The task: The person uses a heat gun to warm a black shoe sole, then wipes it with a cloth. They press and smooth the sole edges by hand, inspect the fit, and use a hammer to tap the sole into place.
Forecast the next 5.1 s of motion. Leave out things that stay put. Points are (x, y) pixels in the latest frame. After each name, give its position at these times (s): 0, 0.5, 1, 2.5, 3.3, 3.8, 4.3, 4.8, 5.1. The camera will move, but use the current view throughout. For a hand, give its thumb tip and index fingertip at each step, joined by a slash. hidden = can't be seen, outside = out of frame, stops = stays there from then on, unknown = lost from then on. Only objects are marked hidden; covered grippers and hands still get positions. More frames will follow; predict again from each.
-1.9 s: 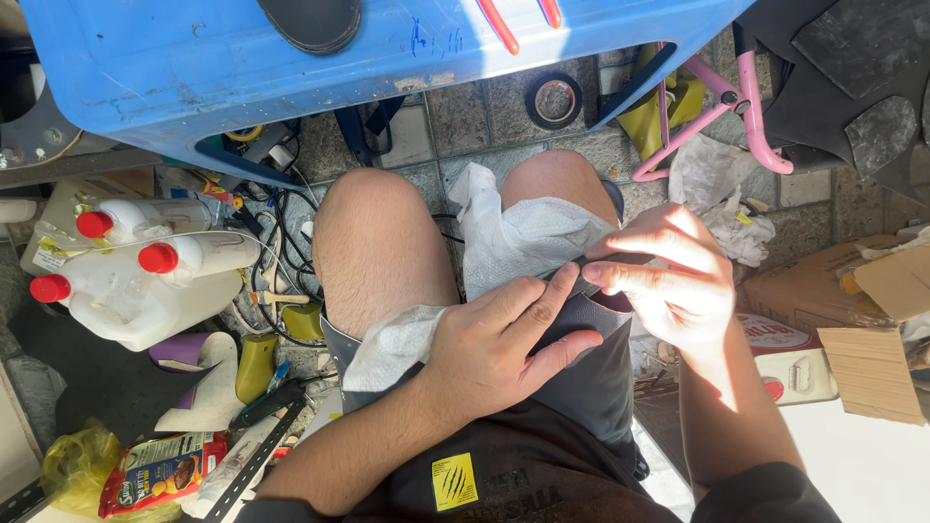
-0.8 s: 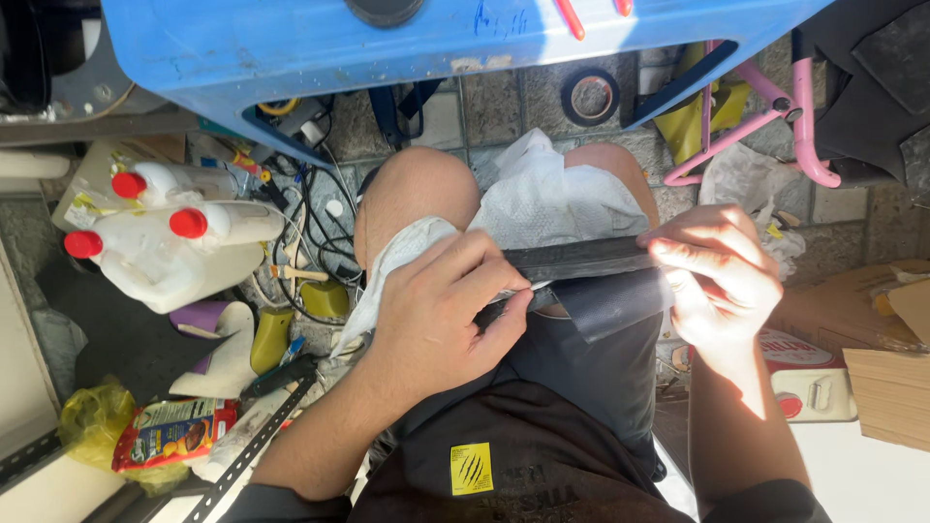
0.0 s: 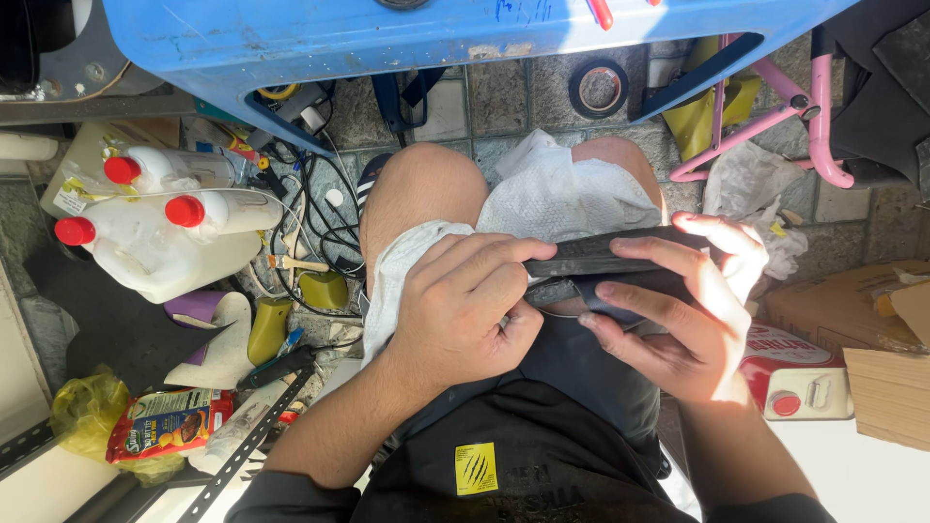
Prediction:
black slide sandal with navy strap: (593, 269) (582, 268) (579, 268) (602, 280) (603, 280) (609, 269) (587, 193) (546, 190) (557, 237)
white cloth: (545, 203) (540, 201) (540, 200) (550, 206) (546, 203) (549, 199) (562, 315) (586, 259) (614, 292)
left hand: (517, 297)/(511, 295) (559, 311)/(549, 241) (559, 308)/(552, 255) (552, 306)/(551, 274) (543, 312)/(602, 267) (574, 288)/(593, 212) (501, 212)/(531, 206) (500, 228)/(524, 205) (531, 284)/(540, 254)
right hand: (579, 326)/(604, 296) (577, 309)/(599, 294) (572, 304)/(599, 293) (665, 280)/(632, 271) (634, 275)/(624, 266) (717, 247)/(700, 227) (674, 257)/(697, 238) (631, 185)/(655, 133) (662, 248)/(691, 179)

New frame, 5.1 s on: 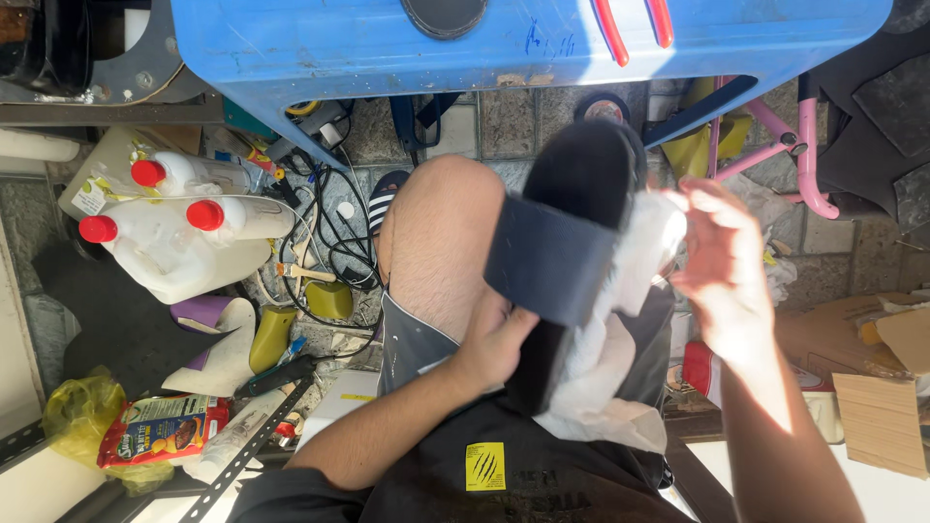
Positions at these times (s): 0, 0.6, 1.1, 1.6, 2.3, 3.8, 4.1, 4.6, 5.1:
black slide sandal with navy strap: (564, 259) (520, 305) (517, 309) (529, 301) (532, 297) (541, 294) (546, 294) (543, 290) (536, 294)
white cloth: (618, 312) (595, 372) (584, 376) (587, 390) (586, 392) (581, 402) (584, 402) (583, 397) (582, 387)
left hand: (538, 302)/(546, 274) (553, 371)/(501, 291) (540, 338)/(510, 319) (559, 337)/(535, 253) (557, 337)/(533, 318) (564, 339)/(546, 260) (563, 346)/(570, 274) (578, 343)/(574, 266) (571, 346)/(552, 272)
right hand: (665, 272)/(692, 208) (568, 314)/(590, 318) (588, 346)/(585, 312) (574, 295)/(568, 246) (575, 280)/(571, 264) (569, 318)/(578, 254) (573, 311)/(586, 254) (582, 291)/(584, 266) (572, 270)/(588, 259)

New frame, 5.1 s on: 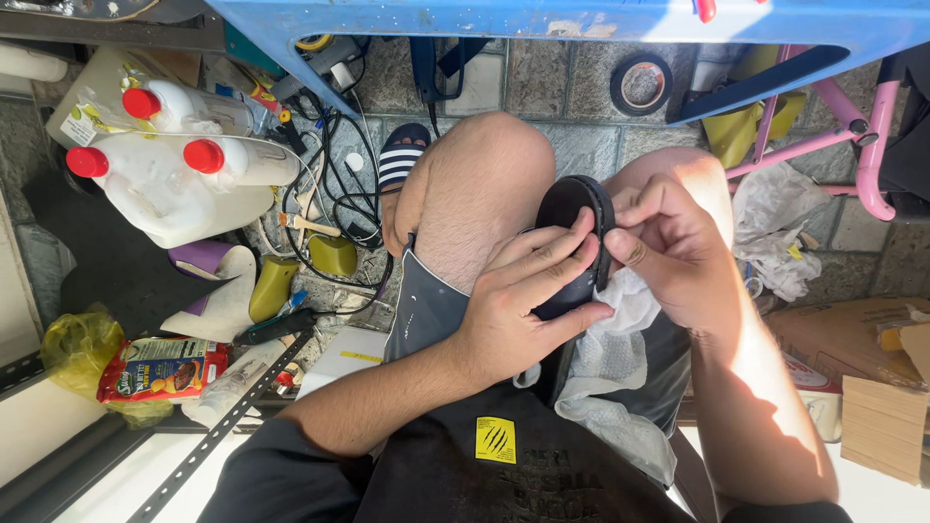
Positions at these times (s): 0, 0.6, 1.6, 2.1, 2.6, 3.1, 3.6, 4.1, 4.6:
black slide sandal with navy strap: (573, 261) (561, 270) (525, 244) (513, 248) (507, 242) (497, 234) (483, 226) (491, 217) (495, 210)
white cloth: (610, 363) (608, 359) (603, 283) (600, 219) (609, 217) (606, 221) (593, 210) (591, 200) (633, 182)
left hand: (605, 319)/(598, 238) (555, 242)/(585, 194) (529, 212)/(530, 181) (510, 285)/(515, 199) (500, 270)/(492, 198) (536, 273)/(499, 178) (516, 258)/(483, 214) (534, 240)/(503, 204) (545, 235)/(503, 206)
right hand: (613, 238)/(634, 229) (601, 235)/(607, 224) (570, 291)/(588, 252) (576, 273)/(566, 249) (593, 312)/(602, 309) (576, 273)/(600, 230) (560, 261)/(553, 220) (568, 240)/(567, 216) (580, 252)/(572, 204)

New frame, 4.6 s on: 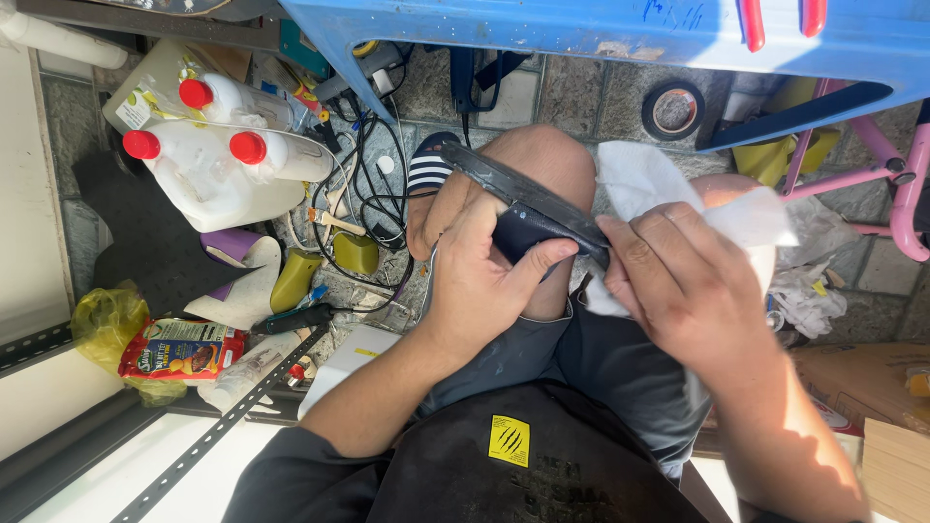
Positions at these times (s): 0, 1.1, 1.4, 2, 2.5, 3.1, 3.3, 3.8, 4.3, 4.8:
black slide sandal with navy strap: (530, 215) (558, 201) (570, 190) (581, 212) (626, 218) (641, 231) (641, 232) stops
white cloth: (668, 196) (724, 209) (739, 205) (743, 200) (763, 209) (791, 267) (858, 288) (857, 292) (845, 293) (846, 301)
left hand: (578, 242)/(538, 212) (595, 237)/(613, 203) (613, 221)/(623, 189) (623, 251)/(631, 180) (623, 239)/(628, 188) (638, 254)/(648, 206) (641, 249)/(653, 206) (643, 248)/(654, 211) (647, 256)/(653, 210) (658, 259)/(660, 218)
right hand: (610, 262)/(606, 214) (630, 240)/(632, 207) (643, 227)/(641, 194) (633, 232)/(634, 202) (779, 264)/(763, 239) (734, 299)/(798, 252) (694, 274)/(780, 214) (693, 267)/(761, 225) (675, 267)/(744, 218) (674, 272)/(724, 219)

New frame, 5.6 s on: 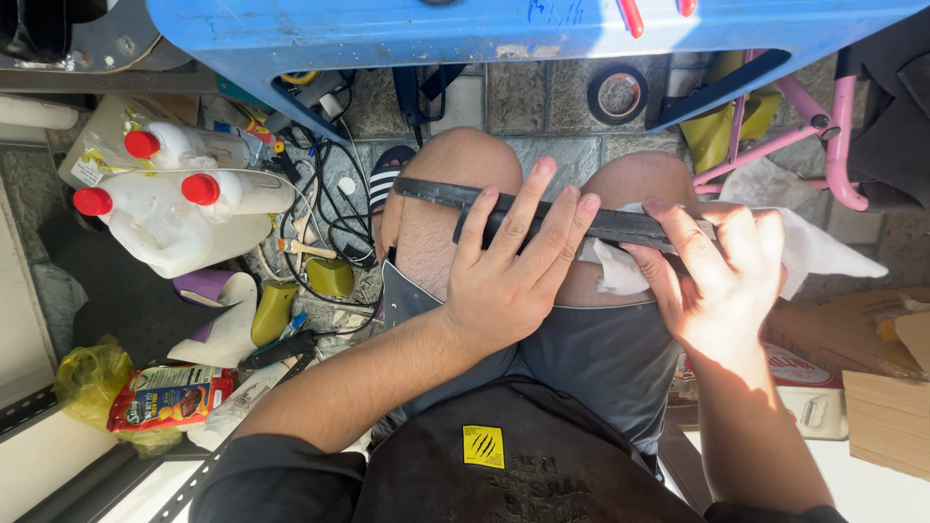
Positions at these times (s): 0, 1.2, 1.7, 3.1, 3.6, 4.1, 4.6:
black slide sandal with navy strap: (559, 221) (660, 322) (590, 302) (566, 291) (563, 292) (548, 297) (543, 295)
white cloth: (792, 247) (750, 233) (627, 307) (797, 247) stops
left hand: (565, 244)/(587, 194) (634, 376)/(671, 281) (585, 308)/(613, 228) (568, 351)/(555, 227) (558, 345)/(555, 214) (555, 369)/(546, 204) (538, 363)/(540, 207)
right hand: (630, 246)/(658, 209) (716, 291)/(779, 272) (650, 302)/(635, 231) (544, 349)/(614, 256) (544, 330)/(609, 241) (541, 346)/(571, 245) (541, 349)/(557, 245)

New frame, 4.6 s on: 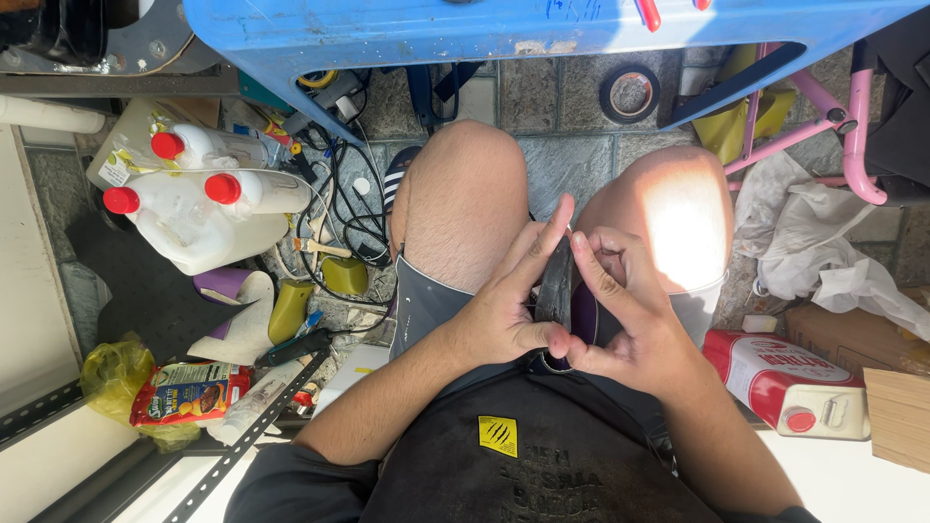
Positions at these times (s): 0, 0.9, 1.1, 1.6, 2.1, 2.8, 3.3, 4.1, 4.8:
black slide sandal with navy strap: (561, 295) (558, 290) (555, 290) (558, 291) (564, 286) (554, 282) (534, 288) (519, 299) (512, 289)
left hand: (557, 361)/(558, 208) (588, 326)/(556, 196) (544, 329)/(561, 196) (555, 314)/(556, 201) (564, 299)/(563, 228) (556, 292)/(534, 236) (551, 288)/(519, 231) (545, 282)/(535, 248) (500, 284)/(514, 243)
right hand: (557, 348)/(575, 245) (552, 342)/(569, 239) (544, 321)/(569, 231) (546, 320)/(573, 232) (553, 323)/(564, 252) (547, 323)/(542, 251) (518, 322)/(561, 230) (548, 285)/(549, 252) (529, 307)/(531, 255)

